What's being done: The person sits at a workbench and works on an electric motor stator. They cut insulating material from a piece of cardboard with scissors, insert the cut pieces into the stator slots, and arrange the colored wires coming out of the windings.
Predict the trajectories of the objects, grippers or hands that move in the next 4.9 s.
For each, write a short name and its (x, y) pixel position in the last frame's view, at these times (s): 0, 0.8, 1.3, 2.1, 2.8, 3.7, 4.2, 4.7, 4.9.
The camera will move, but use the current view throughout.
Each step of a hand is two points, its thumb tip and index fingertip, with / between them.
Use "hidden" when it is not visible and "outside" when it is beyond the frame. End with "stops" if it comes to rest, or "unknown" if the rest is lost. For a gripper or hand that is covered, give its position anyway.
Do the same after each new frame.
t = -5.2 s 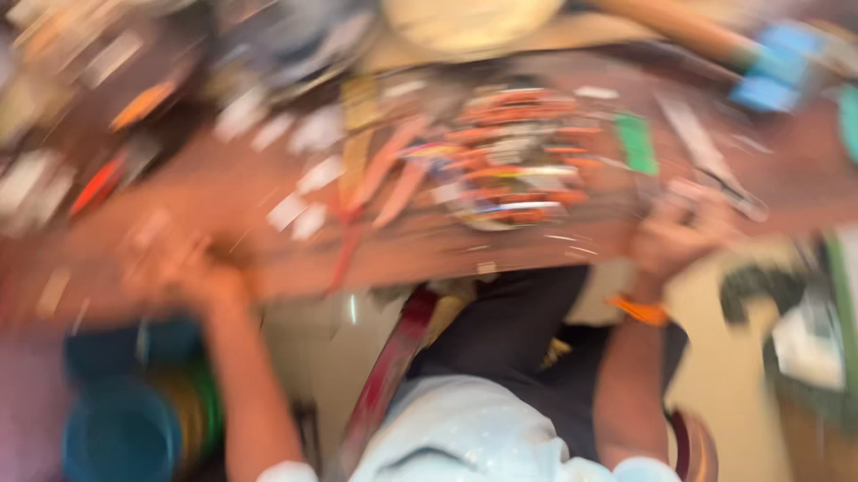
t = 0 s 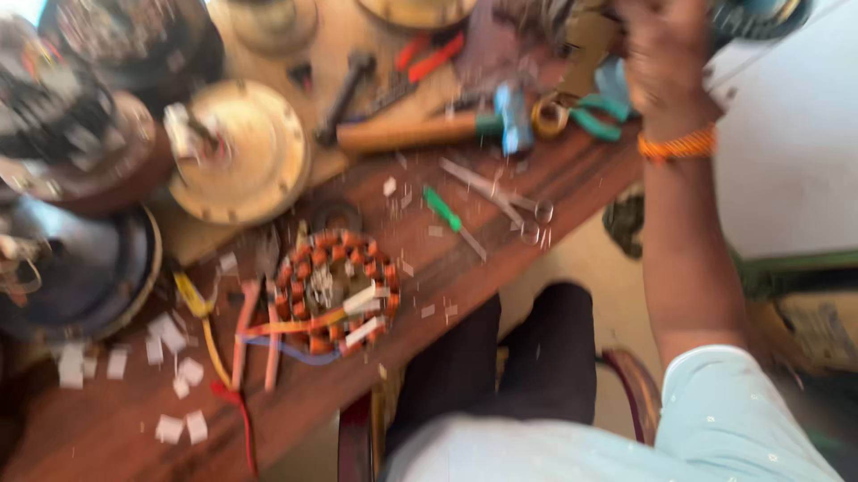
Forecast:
metal scissors: (499, 198) (554, 245) (583, 287) (629, 426) outside outside outside outside outside
printed tan cardboard strip: hidden (426, 388) (471, 377) (524, 398) (492, 390) (510, 394) (514, 395) (526, 400) (530, 403)
left hand: (146, 418)/(97, 415) (419, 453)/(432, 439) (485, 445)/(486, 432) (522, 449)/(520, 435) (489, 437)/(490, 439) (502, 447)/(502, 458) (510, 449)/(510, 459) (518, 451)/(516, 459) (518, 448)/(517, 459)

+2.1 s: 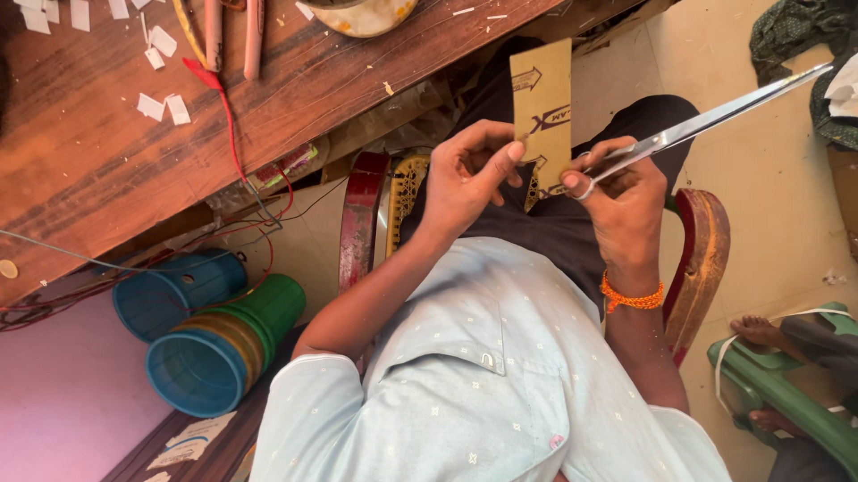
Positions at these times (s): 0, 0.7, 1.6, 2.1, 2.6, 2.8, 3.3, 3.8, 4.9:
metal scissors: (670, 137) (539, 200) (530, 193) (526, 191) (532, 196) (534, 195) (555, 201) (447, 155) (86, 43)
printed tan cardboard strip: (543, 120) (504, 96) (523, 97) (528, 103) (542, 113) (547, 120) (544, 148) (406, 108) (137, 69)
left hand: (517, 148)/(521, 141) (479, 121)/(482, 131) (490, 125)/(487, 145) (500, 134)/(497, 151) (509, 140)/(505, 156) (512, 140)/(506, 157) (484, 160)/(467, 169) (340, 127)/(335, 144) outside
right hand: (567, 173)/(591, 160) (550, 286)/(536, 254) (566, 280)/(526, 249) (527, 272)/(526, 243) (529, 273)/(530, 252) (530, 272)/(530, 254) (594, 295)/(577, 269) (538, 230)/(529, 213) (159, 106)/(206, 104)

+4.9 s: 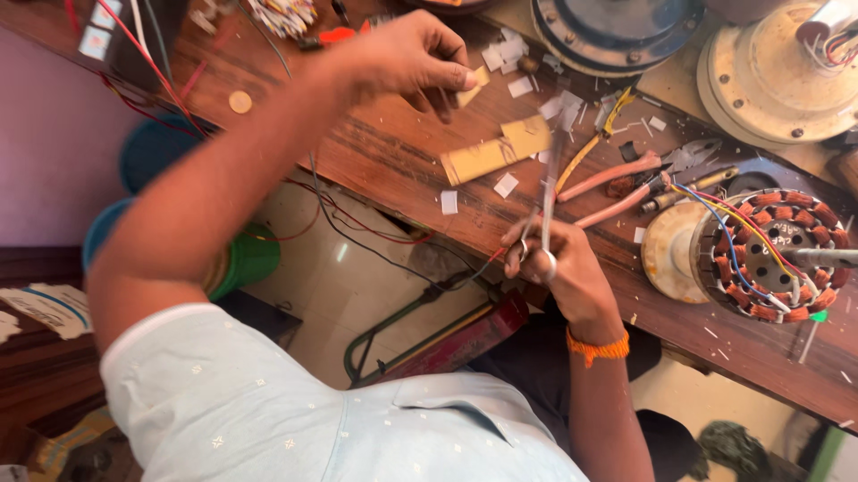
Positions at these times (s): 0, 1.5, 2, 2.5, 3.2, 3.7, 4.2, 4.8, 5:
metal scissors: (548, 208) (570, 376) (577, 370) (824, 440) outside stops
small tan cardboard piece: (472, 86) (609, 333) (627, 346) (611, 332) (647, 403) (813, 316) (777, 309) hidden hidden
colored stator wires with white sleeves: (757, 254) (757, 254) (757, 254) (757, 254) (757, 254) (757, 254) (721, 306) (716, 306) (706, 304)
left hand: (473, 83)/(461, 90) (606, 339)/(595, 330) (626, 350)/(614, 342) (612, 342)/(607, 332) (635, 402)/(694, 366) (697, 311)/(804, 302) (721, 313)/(784, 302) (714, 314)/(747, 296) (711, 327)/(734, 310)
right hand: (527, 258)/(508, 244) (526, 454)/(514, 379) (522, 428)/(529, 407) (725, 437)/(761, 426) (657, 412)/(666, 399) (829, 317)/(836, 309) (786, 311)/(807, 294) (776, 301)/(803, 258) (806, 308)/(826, 267)

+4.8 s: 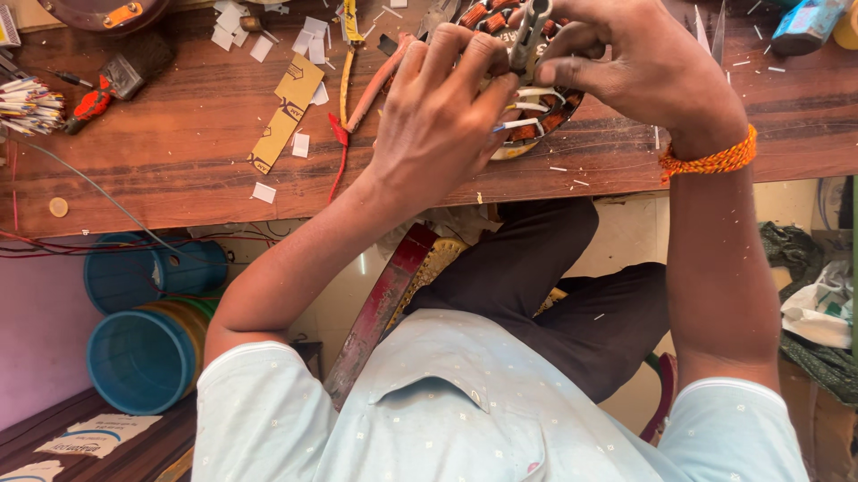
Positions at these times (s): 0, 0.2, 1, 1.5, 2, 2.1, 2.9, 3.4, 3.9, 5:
colored stator wires with white sleeves: (516, 110) (510, 113) (512, 124) (512, 121) (529, 130) (528, 133) (547, 128) (552, 138) stops
left hand: (498, 118)/(503, 83) (505, 132)/(504, 103) (506, 135)/(511, 112) (497, 135)/(502, 110) (520, 146)/(518, 125) (522, 146)/(517, 127) (543, 140)/(543, 115) (528, 155)/(531, 136) (532, 159)/(539, 146) (547, 161)/(544, 136)
right hand: (547, 71)/(540, 13) (561, 59)/(553, 9) (541, 128)/(553, 103) (549, 128)/(558, 104) (562, 131)/(566, 101) (564, 128)/(566, 104) (578, 124)/(580, 110) (586, 135)/(579, 112) (572, 135)/(571, 115) (580, 146)/(580, 132)

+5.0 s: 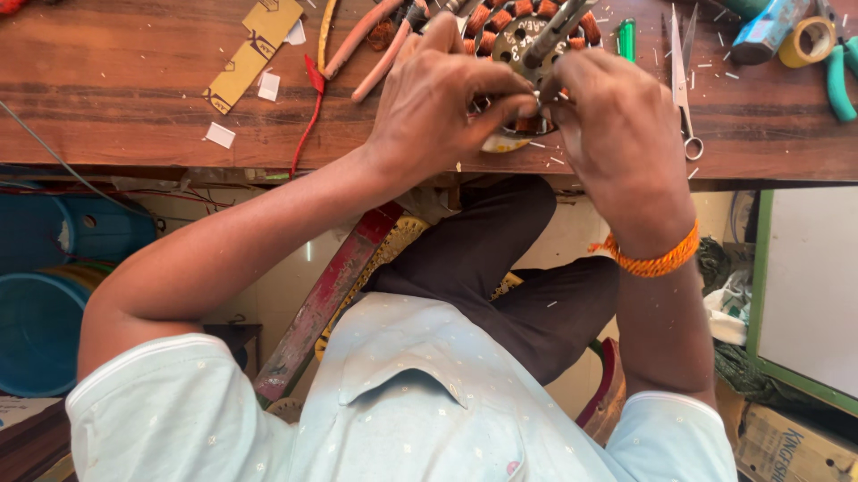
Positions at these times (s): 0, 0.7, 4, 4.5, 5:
colored stator wires with white sleeves: (531, 99) (530, 105) hidden hidden (490, 105)
left hand: (525, 118)/(524, 91) (513, 113)/(509, 103) unknown

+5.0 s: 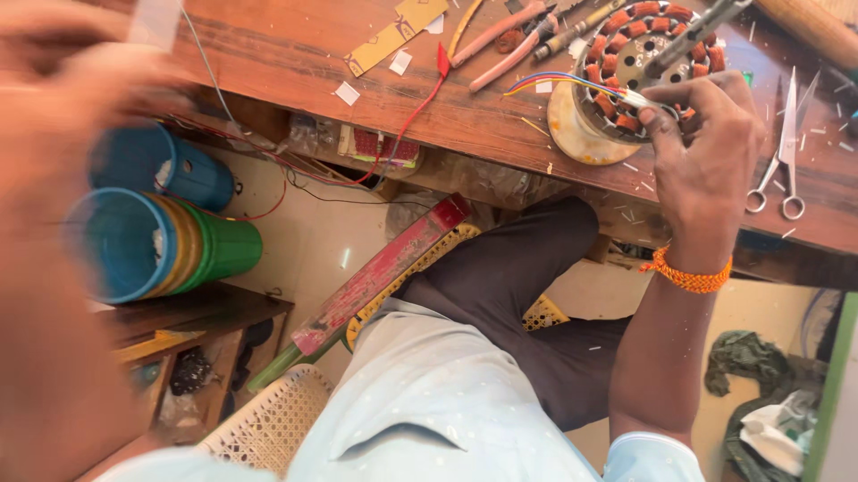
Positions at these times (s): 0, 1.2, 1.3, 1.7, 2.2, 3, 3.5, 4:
colored stator wires with white sleeves: (617, 94) (629, 94) (632, 94) (632, 88) (638, 83) (628, 86) (624, 80) (620, 81)
white cable tie: (155, 24) (576, 413) (576, 413) (576, 413) (590, 295) (606, 163) (609, 156) (594, 149)
left hand: (150, 65)/(148, 46) (605, 102)/(619, 83) (606, 101)/(618, 81) (608, 100)/(611, 91) (617, 93)/(624, 86) (604, 95)/(609, 89) (607, 91)/(594, 90) (607, 92)/(591, 91)
right hand: (645, 111)/(651, 92) (633, 106)/(646, 83) (633, 105)/(646, 83) (641, 122)/(672, 82) (744, 404)/(760, 381) (644, 179)/(670, 177) (638, 169)/(660, 160) (605, 165)/(619, 160)

